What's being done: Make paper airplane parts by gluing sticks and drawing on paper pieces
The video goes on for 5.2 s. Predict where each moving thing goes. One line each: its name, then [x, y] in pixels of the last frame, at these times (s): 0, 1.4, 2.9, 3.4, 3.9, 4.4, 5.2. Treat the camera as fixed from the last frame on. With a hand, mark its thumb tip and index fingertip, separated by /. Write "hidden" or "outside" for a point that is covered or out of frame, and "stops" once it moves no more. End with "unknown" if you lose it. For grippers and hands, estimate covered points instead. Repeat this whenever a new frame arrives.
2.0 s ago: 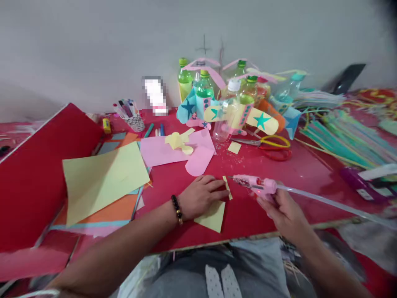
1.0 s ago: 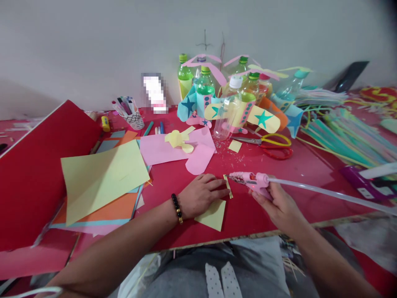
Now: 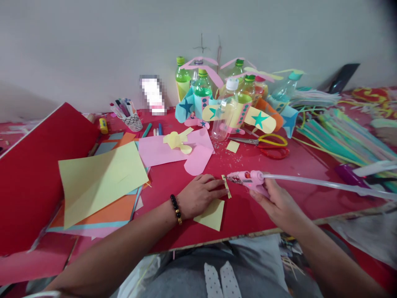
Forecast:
pink hot glue gun: [251, 179] [254, 185] [257, 191] [260, 193] [262, 195] [274, 187] [258, 168]
right hand: [253, 189]/[251, 180] [259, 196]/[257, 189] [262, 202]/[259, 194] [264, 205]/[261, 198] [266, 207]/[262, 199] [278, 199]/[274, 189] [259, 178]/[266, 178]

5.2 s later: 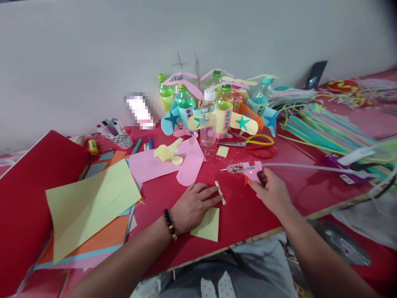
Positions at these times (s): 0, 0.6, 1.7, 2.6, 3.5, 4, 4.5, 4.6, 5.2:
left hand: [211, 204]/[223, 198] [211, 204]/[225, 197] [218, 211]/[226, 197] stops

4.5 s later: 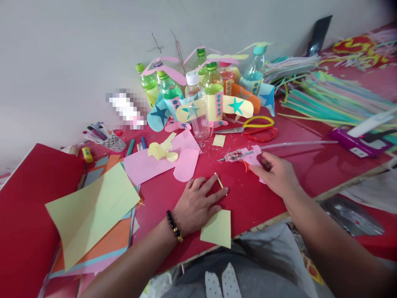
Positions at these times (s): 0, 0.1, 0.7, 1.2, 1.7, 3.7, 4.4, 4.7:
pink hot glue gun: [247, 156] [247, 156] [248, 155] [249, 156] [249, 156] hidden [242, 162] [242, 162]
thin rolled yellow paper stick: [221, 184] [221, 184] [219, 185] [217, 184] [209, 182] [205, 157] [202, 160] [202, 160]
left hand: [219, 206]/[228, 190] [220, 206]/[228, 190] [218, 206]/[224, 188] [216, 203]/[224, 192] [204, 191]/[205, 193] [200, 163]/[202, 157] [214, 219]/[210, 212] [206, 213]/[211, 207]

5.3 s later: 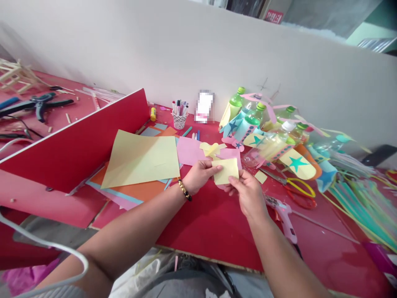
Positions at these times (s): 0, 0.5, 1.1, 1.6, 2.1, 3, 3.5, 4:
palm-sized yellow paper square: [226, 171] [223, 184] [223, 186] [223, 186] [223, 186] [223, 190] [223, 191] [227, 187]
left hand: [226, 166]/[224, 173] [228, 169]/[227, 173] [227, 171]/[225, 174] [226, 173]/[224, 172] [226, 172]/[223, 174] [227, 176]/[224, 177] [225, 176]/[224, 177] [225, 170]/[222, 171]

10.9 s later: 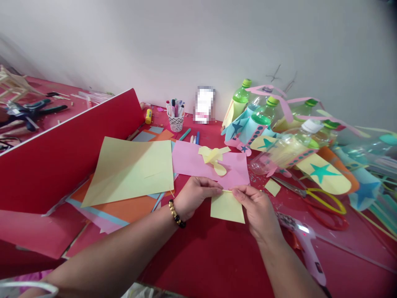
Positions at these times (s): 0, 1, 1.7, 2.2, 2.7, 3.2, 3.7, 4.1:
palm-sized yellow paper square: [227, 206] [226, 212] [225, 216] [225, 216] [225, 214] [224, 214] [225, 211] [226, 210]
left hand: [227, 192]/[223, 191] [228, 192]/[224, 197] [227, 198]/[223, 200] [228, 199]/[224, 200] [226, 196]/[222, 196] [226, 196]/[222, 197] [224, 193]/[221, 195] [224, 195]/[221, 193]
right hand: [233, 189]/[231, 190] [228, 192]/[227, 199] [226, 197]/[225, 201] [226, 196]/[225, 202] [229, 194]/[227, 200] [228, 194]/[225, 198] [233, 191]/[229, 197] [232, 193]/[230, 194]

